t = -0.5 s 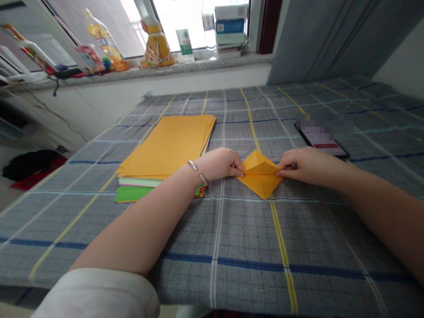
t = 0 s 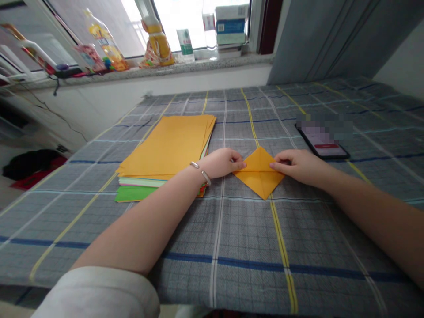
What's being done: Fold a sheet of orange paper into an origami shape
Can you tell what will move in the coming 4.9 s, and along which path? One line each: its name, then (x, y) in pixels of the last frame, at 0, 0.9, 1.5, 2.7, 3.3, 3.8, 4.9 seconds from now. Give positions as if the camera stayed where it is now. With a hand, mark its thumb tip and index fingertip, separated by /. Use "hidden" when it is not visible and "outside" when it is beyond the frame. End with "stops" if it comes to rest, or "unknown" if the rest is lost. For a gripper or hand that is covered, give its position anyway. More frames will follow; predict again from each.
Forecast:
folded orange origami paper: (261, 172) (261, 175) (261, 175) (260, 173) (258, 167) (261, 166) (261, 159)
left hand: (245, 165)/(237, 172) (246, 158)/(244, 159) (258, 166)/(257, 152) (255, 157)/(254, 149) (249, 148)/(250, 140) (249, 168)/(254, 166) (247, 155)/(243, 162)
right hand: (270, 165)/(275, 172) (267, 160)/(271, 166) (267, 158)/(270, 164) (263, 159)/(267, 157) (262, 162)/(266, 160) (270, 166)/(262, 168) (268, 157)/(269, 162)

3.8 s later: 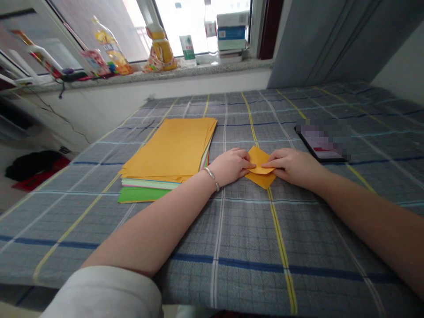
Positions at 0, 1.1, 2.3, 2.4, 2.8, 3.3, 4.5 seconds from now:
left hand: (250, 170)/(254, 168) (248, 157)/(243, 165) (252, 164)/(258, 162) (254, 166)/(258, 162) (257, 170)/(252, 167) (255, 167)/(245, 171) (247, 159)/(244, 160)
right hand: (270, 169)/(262, 170) (268, 159)/(269, 164) (262, 165)/(258, 163) (262, 166)/(260, 164) (262, 168)/(263, 169) (262, 166)/(264, 167) (268, 158)/(276, 165)

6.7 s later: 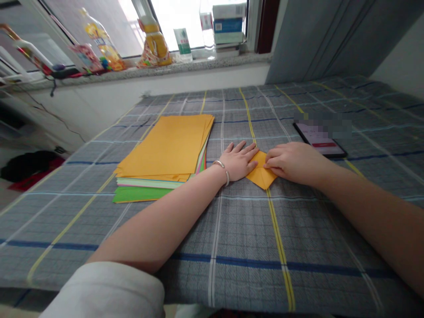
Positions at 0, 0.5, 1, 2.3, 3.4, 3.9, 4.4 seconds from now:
left hand: (257, 162)/(258, 149) (257, 162)/(258, 148) (257, 161)/(258, 148) (235, 166)/(244, 149) (250, 168)/(260, 156) (251, 171)/(262, 160) (247, 173)/(253, 168)

